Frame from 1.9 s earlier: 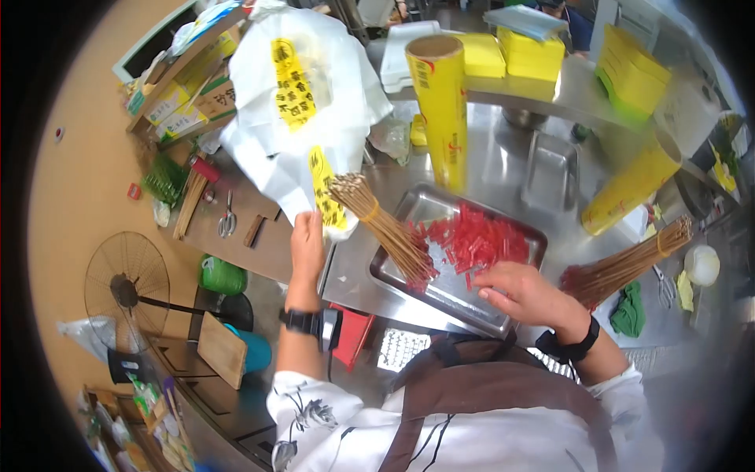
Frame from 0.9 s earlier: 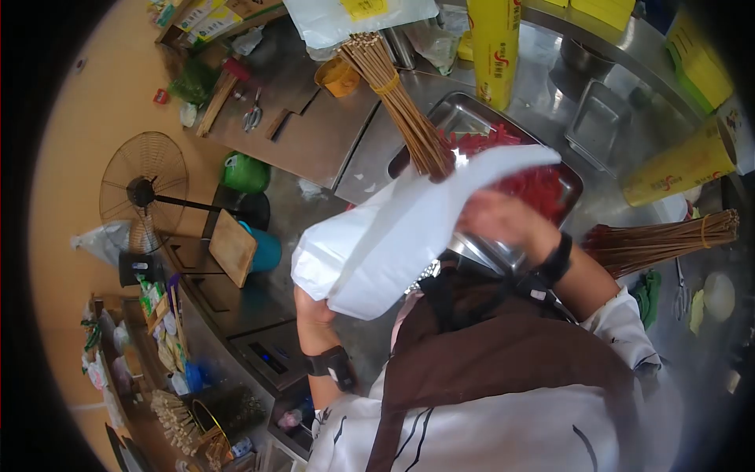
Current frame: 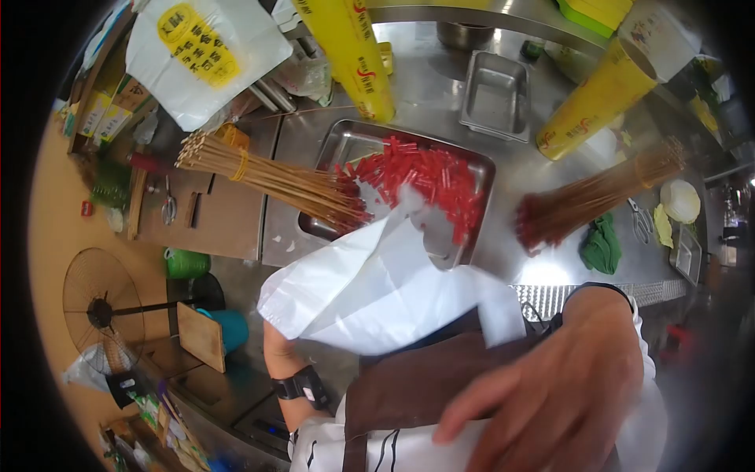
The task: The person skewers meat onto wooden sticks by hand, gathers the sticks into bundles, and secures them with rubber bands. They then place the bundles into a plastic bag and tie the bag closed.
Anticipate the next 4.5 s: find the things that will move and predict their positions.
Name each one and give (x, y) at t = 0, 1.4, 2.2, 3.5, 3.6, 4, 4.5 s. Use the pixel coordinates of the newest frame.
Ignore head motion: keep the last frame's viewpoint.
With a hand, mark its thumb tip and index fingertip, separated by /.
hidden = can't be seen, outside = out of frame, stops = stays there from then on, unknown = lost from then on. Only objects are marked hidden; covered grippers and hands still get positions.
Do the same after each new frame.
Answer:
white plastic bag with yellow label: (377, 289) (376, 292) (375, 296) (410, 225) (409, 222) (407, 230) (405, 260)
left hand: (284, 298)/(289, 281) (301, 302)/(318, 289) (313, 303)/(295, 289) (385, 265)/(386, 265) (386, 265)/(386, 264) (378, 261)/(379, 260) (395, 268)/(386, 260)
right hand: (577, 438)/(518, 452) (419, 244)/(410, 245) (400, 270)/(398, 268) (405, 300)/(403, 277) (403, 288)/(405, 269) (402, 277)/(407, 263) (385, 255)/(394, 257)

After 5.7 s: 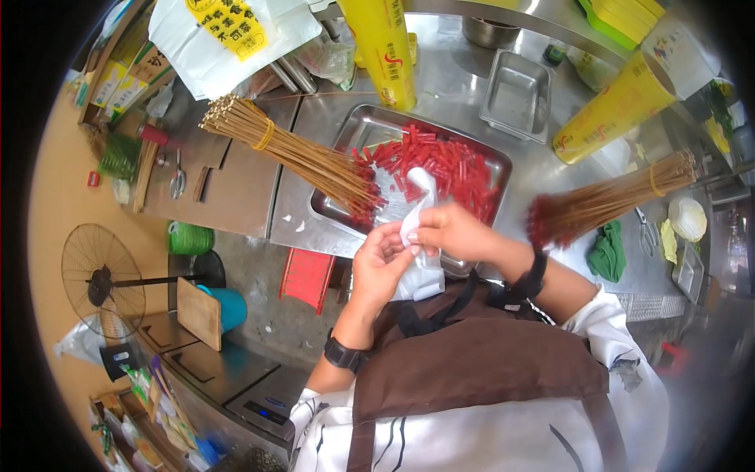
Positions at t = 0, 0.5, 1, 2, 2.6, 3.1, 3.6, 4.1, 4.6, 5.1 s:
white plastic bag with yellow label: (416, 242) (421, 241) (423, 244) (417, 249) (423, 254) (390, 254) (375, 260) (451, 215) (456, 182) (491, 151)
bundle of meat skewers: (610, 199) (610, 199) (610, 199) (610, 199) (610, 199) (610, 199) (610, 199) (615, 200) (620, 247) (558, 207)
left hand: (418, 250)/(405, 226) (421, 248)/(407, 224) (416, 248)/(408, 228) (403, 238)/(406, 236) (413, 244)/(412, 238) (319, 253)/(328, 242) (324, 305)/(320, 300) (370, 235)/(377, 232) (377, 173)/(383, 167) (459, 123)/(469, 121)
right hand: (411, 235)/(411, 241) (417, 231)/(423, 236) (418, 232)/(422, 239) (413, 230)/(419, 241) (417, 224)/(432, 243) (465, 211)/(473, 216) (454, 202)/(459, 192) (609, 215)/(592, 182) (653, 275)/(657, 264) (583, 302)/(595, 274)

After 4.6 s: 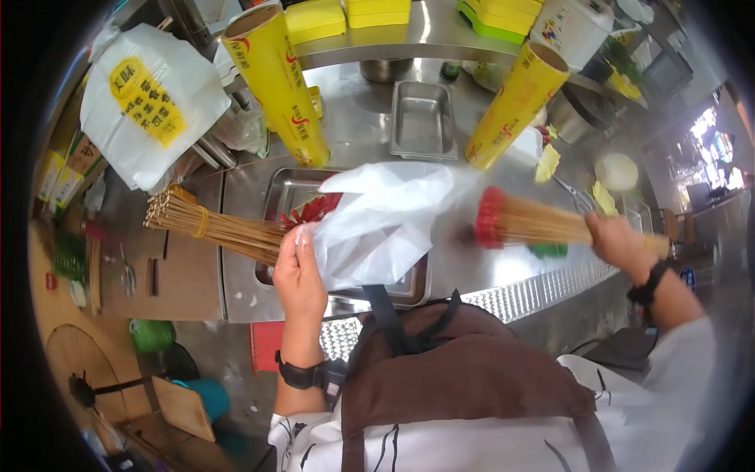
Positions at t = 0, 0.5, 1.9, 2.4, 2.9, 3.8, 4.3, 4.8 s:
white plastic bag with yellow label: (377, 222) (401, 186) (477, 159) (408, 144) (358, 113) (385, 96) (400, 116) (483, 155)
bundle of meat skewers: (554, 225) (497, 213) (510, 216) (484, 219) (455, 176) (415, 207) (420, 216) (469, 238)
left hand: (307, 234)/(311, 226) (365, 169)/(375, 164) (429, 291)/(445, 275) (382, 209)/(340, 173) (240, 184)/(286, 150) (393, 222)/(405, 199) (396, 221)/(414, 210) (451, 214)/(462, 217)
right hand: (594, 236)/(593, 225) (532, 287)/(534, 259) (488, 238)/(487, 229) (478, 268)/(457, 252) (454, 240)/(429, 231) (409, 251)/(396, 240) (492, 90)/(485, 78) (545, 300)/(539, 300)

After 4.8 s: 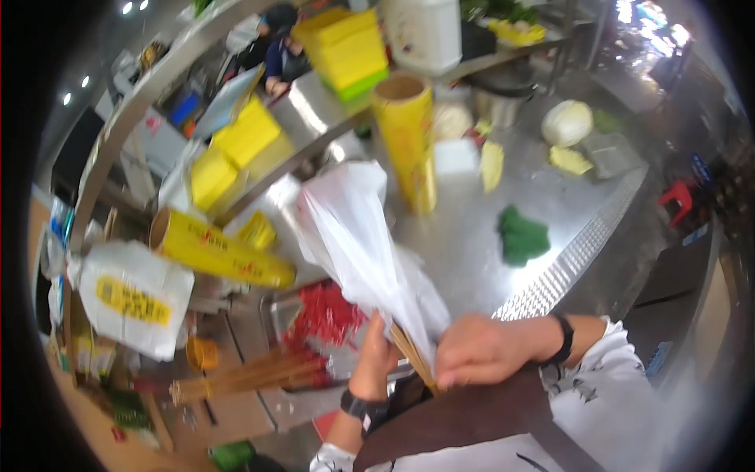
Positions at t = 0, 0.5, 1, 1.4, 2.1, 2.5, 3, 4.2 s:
white plastic bag with yellow label: (368, 250) (430, 243) (419, 254) (440, 282) (394, 296) (407, 285) (392, 275) (407, 279)
bundle of meat skewers: (395, 324) (433, 312) (447, 309) (444, 339) (440, 356) (441, 359) (439, 352) (421, 345)
left hand: (379, 304)/(401, 292) (436, 333)/(424, 320) (373, 301)/(351, 273) (378, 289)/(391, 273) (430, 316)/(435, 321) (418, 319)/(420, 309) (407, 307)/(421, 290) (364, 290)/(375, 313)
right hand: (448, 383)/(450, 379) (475, 362)/(478, 358) (493, 289)/(503, 283) (494, 271)/(502, 262) (434, 301)/(418, 295) (441, 330)/(436, 325) (423, 288)/(399, 283) (436, 258)/(441, 269)

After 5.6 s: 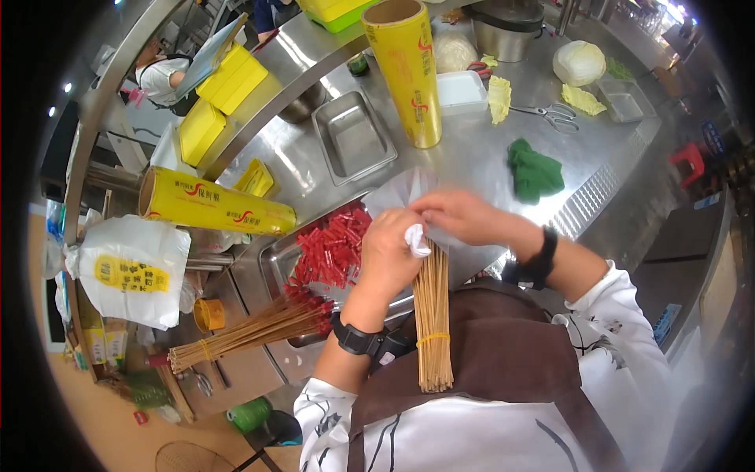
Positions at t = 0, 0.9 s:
bundle of meat skewers: (432, 289) (443, 273)
left hand: (418, 234)/(417, 230) (402, 261)/(396, 258)
right hand: (427, 220)/(412, 212) (441, 203)/(439, 200)

